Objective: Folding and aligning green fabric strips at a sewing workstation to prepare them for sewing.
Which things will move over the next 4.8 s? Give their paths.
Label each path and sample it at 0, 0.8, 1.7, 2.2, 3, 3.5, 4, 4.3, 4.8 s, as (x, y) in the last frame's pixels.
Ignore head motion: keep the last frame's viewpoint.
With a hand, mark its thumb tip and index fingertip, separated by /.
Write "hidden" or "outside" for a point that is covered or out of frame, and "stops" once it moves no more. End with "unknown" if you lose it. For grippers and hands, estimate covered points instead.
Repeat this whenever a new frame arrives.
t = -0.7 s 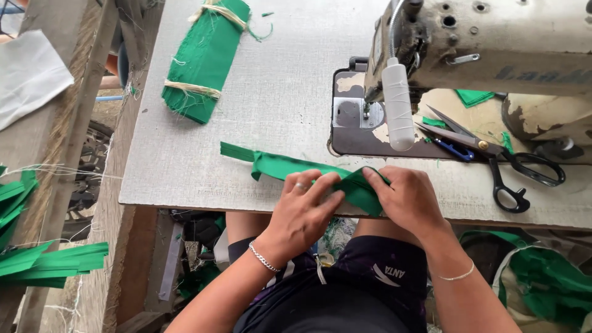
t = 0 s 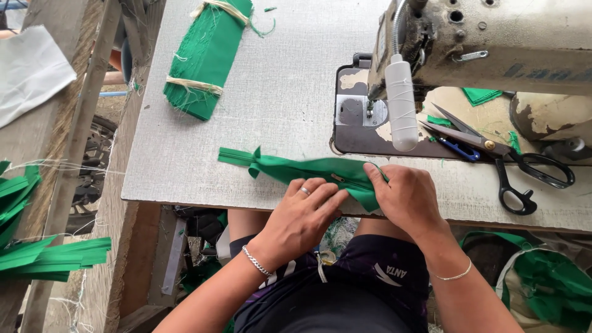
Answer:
green fabric strip with zipper: (310, 170) (320, 144) (317, 138) (319, 137) (318, 137) (318, 135) (326, 136) (324, 145) (326, 149)
left hand: (340, 209)/(347, 193) (327, 172)/(311, 165) (327, 187)/(320, 118) (327, 169)/(334, 143) (325, 164)/(332, 145) (325, 164)/(331, 144) (336, 221)/(316, 201) (340, 229)/(322, 205) (331, 212)/(331, 230)
right hand: (371, 163)/(383, 189) (334, 181)/(335, 177) (326, 165)/(326, 154) (328, 158)/(331, 156) (336, 198)/(334, 196) (336, 199)/(334, 198) (336, 195)/(331, 195) (330, 211)/(327, 210) (344, 222)/(353, 204)

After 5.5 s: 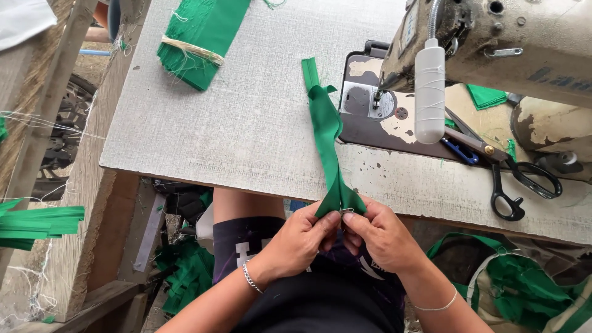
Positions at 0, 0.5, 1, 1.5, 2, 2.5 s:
green fabric strip with zipper: (327, 139) (325, 135) (304, 89) (303, 60) (310, 60) (315, 54)
left hand: (340, 214)/(332, 233) (336, 207)/(333, 222) (318, 146)/(317, 148) (317, 111)/(311, 114) (319, 113)/(310, 119) (312, 109)/(306, 116)
right hand: (344, 214)/(346, 225) (343, 209)/(346, 221) (321, 151)/(328, 165) (320, 118)/(325, 129) (321, 123)/(329, 134) (311, 121)/(324, 133)

